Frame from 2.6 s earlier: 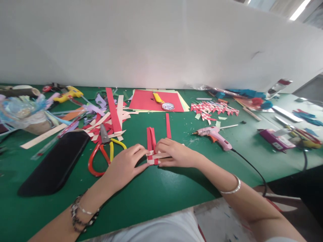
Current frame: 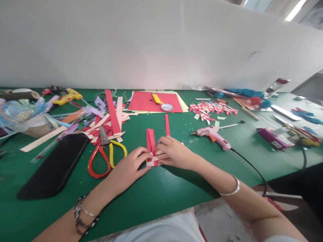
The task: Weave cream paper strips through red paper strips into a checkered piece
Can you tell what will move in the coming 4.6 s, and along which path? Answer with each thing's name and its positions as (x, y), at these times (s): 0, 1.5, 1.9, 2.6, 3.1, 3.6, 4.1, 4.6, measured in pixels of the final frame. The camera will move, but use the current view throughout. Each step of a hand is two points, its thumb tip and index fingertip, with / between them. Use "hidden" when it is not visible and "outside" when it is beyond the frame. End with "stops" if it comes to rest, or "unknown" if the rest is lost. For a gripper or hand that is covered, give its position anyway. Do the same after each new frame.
left hand: (152, 165)/(154, 161) (151, 166)/(151, 157) (151, 170)/(158, 158) (150, 196)/(158, 164) (146, 202)/(156, 167) (139, 202)/(151, 169) (134, 201)/(151, 172) (140, 205)/(154, 171)
right hand: (158, 161)/(158, 154) (161, 157)/(163, 154) (161, 161)/(162, 158) (164, 157)/(168, 162) (163, 158)/(165, 160) (163, 159)/(167, 161) (167, 161)/(168, 161) (165, 179)/(159, 166)

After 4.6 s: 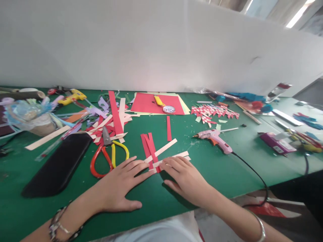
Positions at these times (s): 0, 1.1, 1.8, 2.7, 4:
right hand: (166, 180)/(160, 167) (164, 172)/(158, 162) (159, 169)/(155, 156) (163, 152)/(164, 153) (159, 154)/(164, 158)

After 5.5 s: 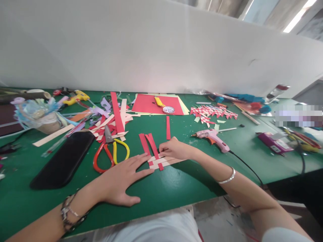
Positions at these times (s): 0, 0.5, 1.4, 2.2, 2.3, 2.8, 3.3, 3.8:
left hand: (135, 200)/(154, 171) (135, 199)/(155, 171) (136, 200)/(156, 172) (149, 204)/(159, 170) (150, 205)/(160, 170) (147, 202)/(160, 171) stops
right hand: (160, 153)/(163, 157) (159, 155)/(165, 156) (161, 171)/(154, 156) (157, 155)/(151, 154) (157, 154)/(152, 154) (153, 151)/(146, 139) (152, 136)/(148, 134) (154, 133)/(153, 135)

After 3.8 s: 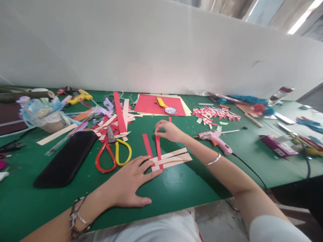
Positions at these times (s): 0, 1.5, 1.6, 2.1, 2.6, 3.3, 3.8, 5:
right hand: (156, 134)/(155, 135) (160, 137)/(158, 138) (158, 137)/(157, 137) (154, 136)/(153, 133) (150, 144)/(152, 134) (151, 150)/(152, 128) (153, 149)/(151, 129) (149, 144)/(151, 145)

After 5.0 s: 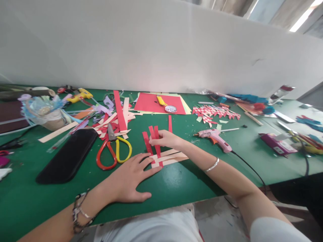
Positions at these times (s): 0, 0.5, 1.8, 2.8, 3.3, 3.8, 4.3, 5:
left hand: (148, 194)/(162, 169) (148, 193)/(161, 169) (148, 192)/(162, 168) (149, 193)/(162, 169) (154, 193)/(162, 167) (153, 193)/(160, 167) (150, 192)/(160, 168) (157, 167)/(155, 160)
right hand: (149, 142)/(150, 142) (153, 133)/(151, 135) (150, 139)/(150, 139) (153, 141)/(150, 142) (152, 140)/(151, 138) (152, 141)/(150, 136) (152, 141)/(148, 131) (164, 168)/(158, 156)

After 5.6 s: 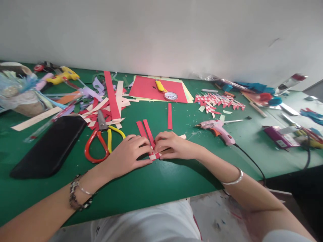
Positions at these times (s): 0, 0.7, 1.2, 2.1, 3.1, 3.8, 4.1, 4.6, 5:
left hand: (153, 160)/(151, 155) (152, 159)/(150, 161) (140, 170)/(154, 162) (136, 181)/(155, 155) (136, 175)/(146, 159) (143, 163)/(152, 155) (142, 166)/(153, 158) (138, 173)/(150, 152) (139, 172)/(150, 152)
right hand: (159, 158)/(156, 154) (159, 156)/(156, 155) (159, 157)/(154, 153) (158, 155)/(151, 144) (152, 156)/(148, 143) (153, 160)/(150, 148) (159, 158)/(153, 149) stops

